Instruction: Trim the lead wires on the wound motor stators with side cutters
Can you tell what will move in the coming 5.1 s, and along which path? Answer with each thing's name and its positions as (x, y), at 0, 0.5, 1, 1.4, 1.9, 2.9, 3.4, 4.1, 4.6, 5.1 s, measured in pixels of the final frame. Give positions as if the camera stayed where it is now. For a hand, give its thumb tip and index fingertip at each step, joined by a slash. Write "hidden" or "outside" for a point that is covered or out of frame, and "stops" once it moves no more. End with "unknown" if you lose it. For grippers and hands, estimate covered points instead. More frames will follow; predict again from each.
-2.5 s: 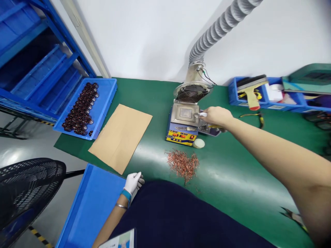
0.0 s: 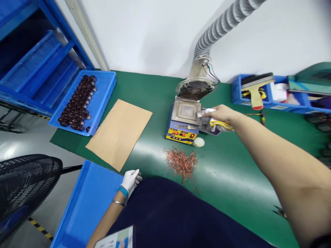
white work glove with yellow cuff: (219, 124) (215, 124) (219, 136) (213, 174) (203, 199) (216, 169) (211, 155) (185, 176) (191, 183) (193, 171)
left hand: (142, 166)/(140, 174) (142, 166)/(140, 175) (144, 166)/(142, 175) (158, 170)/(152, 166) (171, 160)/(167, 165) (154, 159)/(150, 164) (160, 166)/(156, 163) (180, 163)/(175, 164) (182, 169)/(177, 167) (184, 173)/(179, 169)
right hand: (200, 114)/(204, 115) (200, 108)/(204, 112) (201, 120)/(208, 126) (197, 159)/(199, 162) (187, 183)/(193, 190) (203, 154)/(201, 157) (190, 138)/(194, 139) (175, 164)/(175, 163) (178, 169)/(178, 167) (180, 172)/(177, 172)

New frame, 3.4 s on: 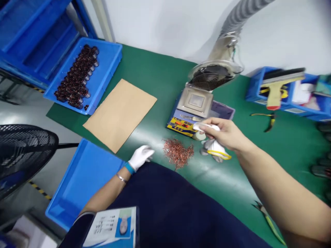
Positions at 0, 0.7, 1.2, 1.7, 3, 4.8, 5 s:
white work glove with yellow cuff: (215, 147) (183, 163) (188, 171) (193, 160) (188, 181) (184, 167) (223, 149)
left hand: (158, 152)/(153, 149) (180, 150)/(174, 151) (182, 157)/(176, 154) (184, 160)/(177, 157) (181, 163)/(180, 158) (178, 165)/(176, 160) (165, 152)/(161, 148)
right hand: (197, 127)/(199, 130) (174, 151)/(175, 150) (177, 156)/(177, 154) (179, 160)/(176, 159) (176, 158)/(183, 172) (179, 164)/(172, 162) (204, 127)/(203, 131)

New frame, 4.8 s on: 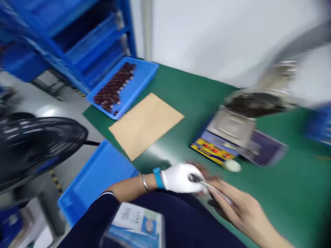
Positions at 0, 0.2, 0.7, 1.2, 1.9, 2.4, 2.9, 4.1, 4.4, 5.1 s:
white work glove with yellow cuff: (217, 198) (275, 193) (276, 162) (276, 161) (273, 163) (275, 154) (276, 150) (315, 146) (317, 145) (278, 164)
left hand: (208, 193)/(207, 187) (190, 173)/(186, 168) (164, 160)/(159, 165) stops
right hand: (213, 192)/(202, 187) (247, 158)/(243, 163) (247, 141)/(254, 141) (245, 140)/(254, 140) (247, 140)/(255, 141) (249, 135)/(257, 136) (249, 135)/(256, 135) (246, 141)/(255, 139) (245, 141)/(252, 139) (254, 134)/(261, 143)

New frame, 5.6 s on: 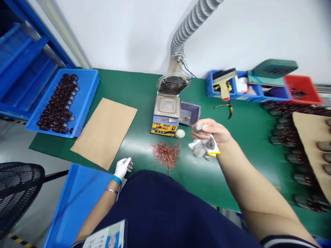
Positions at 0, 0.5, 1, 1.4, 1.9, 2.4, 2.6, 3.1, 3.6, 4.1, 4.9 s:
white work glove with yellow cuff: (205, 147) (198, 128) (189, 122) (191, 121) (189, 118) (190, 119) (188, 120) (188, 123) (185, 121) (200, 166) (203, 222)
left hand: (133, 156)/(132, 161) (132, 156)/(132, 162) (132, 156)/(131, 162) (132, 156)/(131, 162) (132, 156)/(131, 162) (132, 156)/(131, 162) (132, 156)/(131, 162) (132, 156)/(131, 162) (132, 156)/(132, 162) (134, 158)/(133, 163) (156, 177)/(152, 164)
right hand: (200, 129)/(196, 131) (180, 112)/(186, 117) (176, 114)/(180, 113) (176, 113)/(179, 111) (174, 111)/(177, 108) (175, 112)/(179, 109) (174, 112)/(178, 109) (175, 112)/(179, 111) (170, 110)/(173, 107) (196, 131)/(203, 145) (217, 197)/(205, 193)

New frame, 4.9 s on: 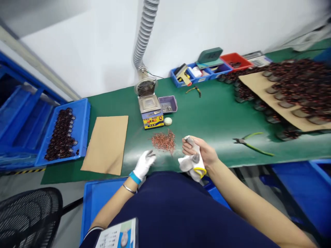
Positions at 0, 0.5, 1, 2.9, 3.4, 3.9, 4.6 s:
white work glove with yellow cuff: (193, 163) (196, 148) (231, 150) hidden (223, 153) (216, 138) (240, 132)
left hand: (159, 158)/(154, 152) (208, 149)/(198, 140) (232, 148)/(214, 143) unknown
right hand: (190, 139)/(189, 146) (200, 116)/(196, 120) (236, 126)/(225, 130) (244, 104)/(231, 119) (244, 103)/(236, 112) (237, 146)/(211, 137) (248, 130)/(236, 134)

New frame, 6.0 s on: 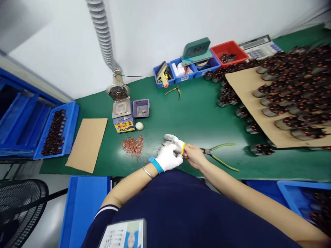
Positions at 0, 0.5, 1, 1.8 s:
white work glove with yellow cuff: (174, 144) (150, 160) (174, 155) (206, 169)
left hand: (180, 157)/(180, 156) (161, 181)/(156, 182) (195, 184)/(190, 184) (218, 196)/(220, 196)
right hand: (178, 141)/(178, 148) (148, 163)/(151, 156) (157, 147)/(150, 145) (186, 162)/(180, 157)

